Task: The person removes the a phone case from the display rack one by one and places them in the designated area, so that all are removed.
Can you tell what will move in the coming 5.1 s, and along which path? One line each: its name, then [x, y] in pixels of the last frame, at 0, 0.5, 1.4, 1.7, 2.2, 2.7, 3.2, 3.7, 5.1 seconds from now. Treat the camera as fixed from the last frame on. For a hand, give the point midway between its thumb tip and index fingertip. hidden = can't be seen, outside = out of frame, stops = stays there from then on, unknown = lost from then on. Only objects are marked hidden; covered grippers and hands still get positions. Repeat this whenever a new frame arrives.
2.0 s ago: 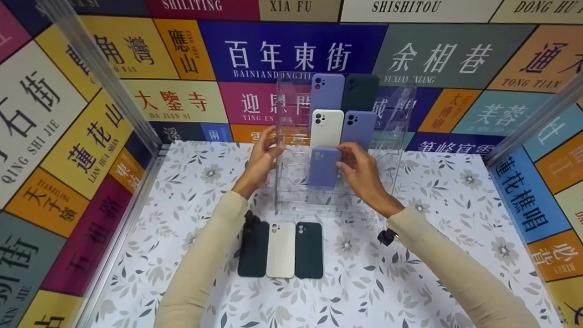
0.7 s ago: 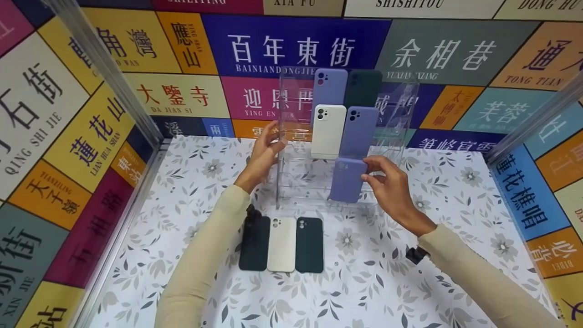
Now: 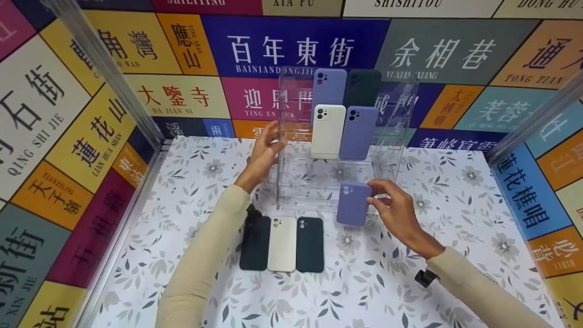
lavender phone case: [353, 204] [354, 221] [347, 244] [344, 245] [340, 246] [337, 245] stops
right hand: [372, 187] [374, 205] [364, 219] [360, 220] [355, 221] [353, 221] [349, 223] [352, 218] [389, 180]

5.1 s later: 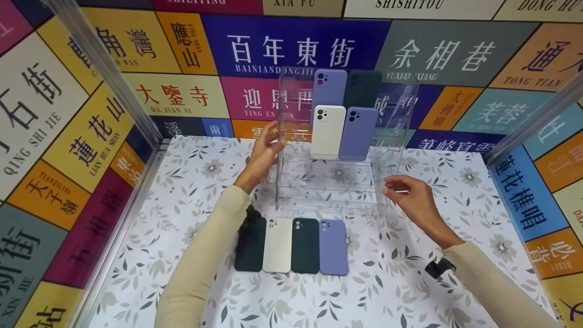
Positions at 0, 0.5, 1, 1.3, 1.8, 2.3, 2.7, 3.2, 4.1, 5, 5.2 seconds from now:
lavender phone case: [358, 134] [358, 134] [358, 134] [358, 134] [358, 134] [358, 134] [358, 134] [358, 135] [370, 126] [365, 166] [363, 172]
right hand: [388, 181] [393, 163] [392, 138] [389, 126] [386, 115] [381, 114] [379, 115] [378, 119] [390, 116] [384, 154] [382, 160]

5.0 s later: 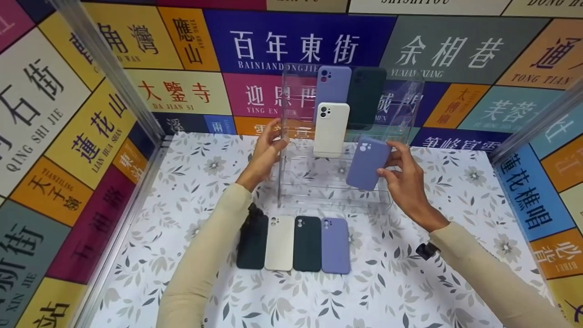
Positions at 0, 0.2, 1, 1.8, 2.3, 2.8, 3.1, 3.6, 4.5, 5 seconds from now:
lavender phone case: [368, 164] [366, 170] [367, 192] [368, 211] [370, 223] [370, 239] [370, 242] [368, 246] [363, 247] [363, 248]
right hand: [388, 152] [386, 158] [385, 178] [386, 196] [389, 206] [387, 218] [386, 222] [383, 224] [377, 227] [377, 227]

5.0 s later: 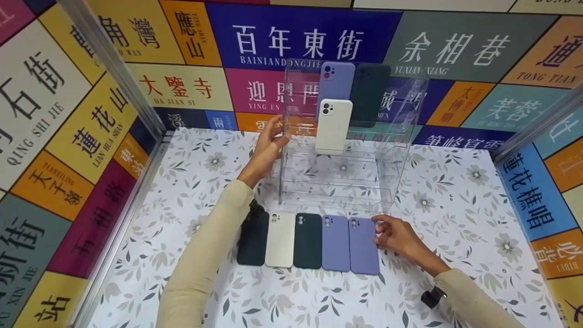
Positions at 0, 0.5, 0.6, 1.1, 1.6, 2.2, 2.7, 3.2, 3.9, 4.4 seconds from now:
right hand: [378, 225] [383, 211] [383, 207] [386, 192] [390, 167] [381, 139] [373, 123] [366, 116] [359, 112] [353, 110]

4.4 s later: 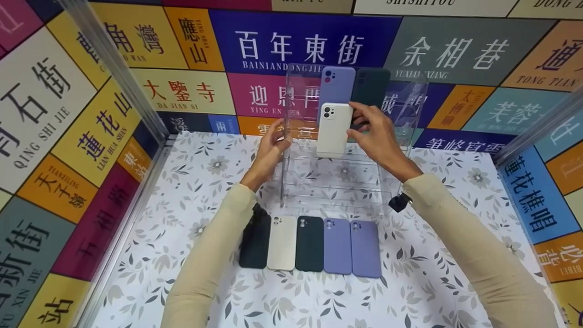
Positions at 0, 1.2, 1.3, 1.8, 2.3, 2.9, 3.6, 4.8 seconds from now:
white phone case: [334, 130] [335, 133] [335, 133] [349, 132] [357, 152] [364, 172] [375, 191] [389, 215]
right hand: [354, 114] [353, 120] [354, 120] [370, 119] [379, 140] [385, 160] [395, 179] [409, 201]

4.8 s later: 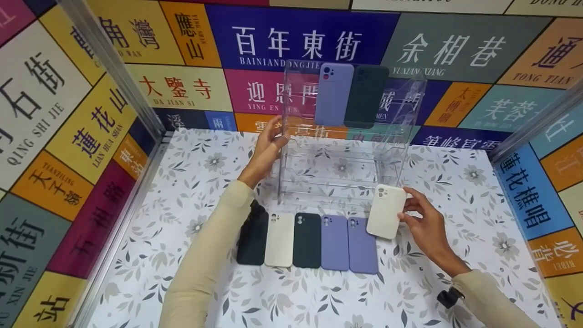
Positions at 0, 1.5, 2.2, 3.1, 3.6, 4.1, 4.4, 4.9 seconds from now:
white phone case: [386, 211] [395, 240] [391, 246] stops
right hand: [406, 198] [410, 219] [405, 225] [399, 227] [417, 198] [427, 167] [427, 153] [423, 134]

